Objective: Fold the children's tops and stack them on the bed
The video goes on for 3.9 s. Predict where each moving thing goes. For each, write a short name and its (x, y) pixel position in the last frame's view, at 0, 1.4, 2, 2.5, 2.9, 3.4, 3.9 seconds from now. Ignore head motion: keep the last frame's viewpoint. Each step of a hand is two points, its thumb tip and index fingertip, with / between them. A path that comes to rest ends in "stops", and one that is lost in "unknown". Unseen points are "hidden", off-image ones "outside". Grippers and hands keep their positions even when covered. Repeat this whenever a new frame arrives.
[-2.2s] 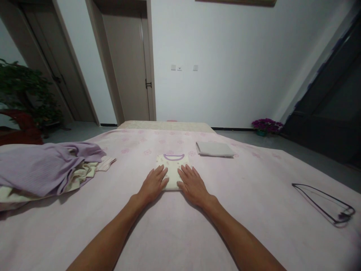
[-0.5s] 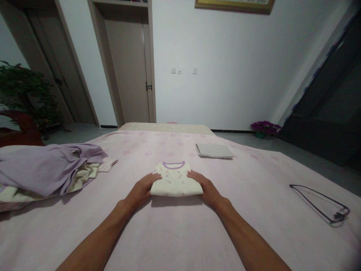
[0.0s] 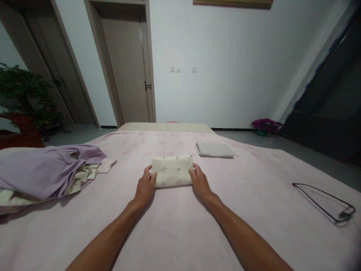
cream patterned top with purple collar: (173, 171) (173, 173) (190, 161) (207, 152) (217, 146) stops
left hand: (155, 173)/(154, 167) (159, 187)/(167, 176) (162, 182)/(164, 170) (163, 181)/(165, 170) (163, 181)/(166, 170) (162, 182)/(166, 170) (164, 183)/(168, 174)
right hand: (191, 169)/(190, 164) (181, 186)/(179, 190) (193, 162)/(195, 158) unknown

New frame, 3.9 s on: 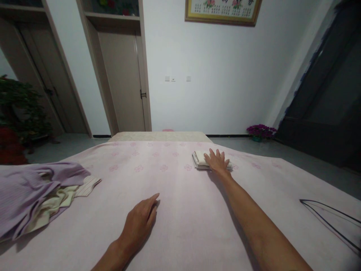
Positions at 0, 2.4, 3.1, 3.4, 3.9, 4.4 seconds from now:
lilac long-sleeved top: (28, 193) hidden (142, 206) (146, 203) (149, 208) (169, 218)
right hand: (206, 155)/(208, 151) (195, 208)/(192, 196) (196, 206)/(192, 201) (184, 218)/(180, 209) (194, 208)/(189, 205) (211, 196)/(207, 189)

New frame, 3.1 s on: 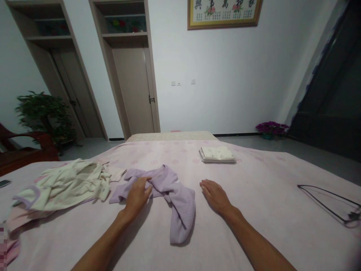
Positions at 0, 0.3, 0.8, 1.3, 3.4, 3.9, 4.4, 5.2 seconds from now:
lilac long-sleeved top: (161, 188) (162, 188) (166, 189) (182, 197) (185, 182) (180, 200) (183, 200) (182, 203)
left hand: (151, 186)/(152, 180) (148, 190)/(149, 185) (150, 191)/(151, 193) (162, 198)/(161, 201) unknown
right hand: (203, 187)/(200, 185) (194, 192)/(191, 188) (201, 186)/(197, 184) (215, 180)/(212, 176) (218, 127)/(221, 129) (203, 160)/(201, 159) (238, 188)/(232, 182) (251, 171)/(253, 170)

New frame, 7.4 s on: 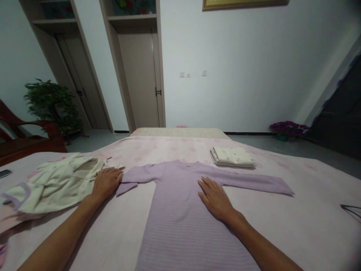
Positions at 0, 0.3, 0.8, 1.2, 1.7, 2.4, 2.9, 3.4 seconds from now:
left hand: (122, 175)/(124, 173) (122, 182)/(123, 175) (116, 169)/(118, 172) (151, 169)/(153, 169) (174, 173)/(173, 166) (174, 177)/(175, 171) (185, 213)/(186, 196) (173, 253)/(180, 224)
right hand: (201, 193)/(199, 183) (201, 193)/(199, 182) (201, 194)/(199, 183) (204, 180)/(202, 179) (207, 164)/(208, 163) (200, 184)/(202, 174) (205, 209)/(208, 192) (217, 221)/(215, 202)

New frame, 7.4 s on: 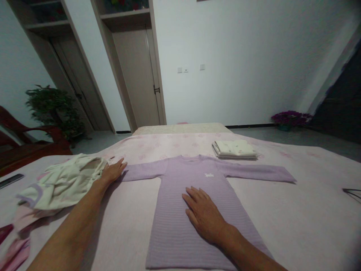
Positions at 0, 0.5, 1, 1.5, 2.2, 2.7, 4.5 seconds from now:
left hand: (126, 164)/(125, 161) (106, 184)/(114, 170) (103, 174)/(107, 166) unknown

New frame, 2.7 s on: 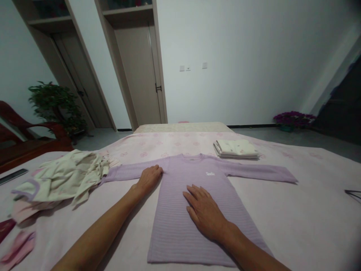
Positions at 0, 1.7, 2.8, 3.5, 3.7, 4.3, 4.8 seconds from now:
left hand: (160, 174)/(162, 174) (193, 176)/(191, 169) (233, 185)/(235, 182) (234, 186)/(236, 180) (234, 185)/(237, 181) (232, 184)/(235, 175) (186, 163)/(179, 157)
right hand: (190, 208)/(183, 195) (191, 211)/(186, 201) (241, 160)/(242, 161) (270, 170)/(274, 166) (241, 170)/(239, 164) (260, 171)/(262, 165) (203, 164)/(205, 156)

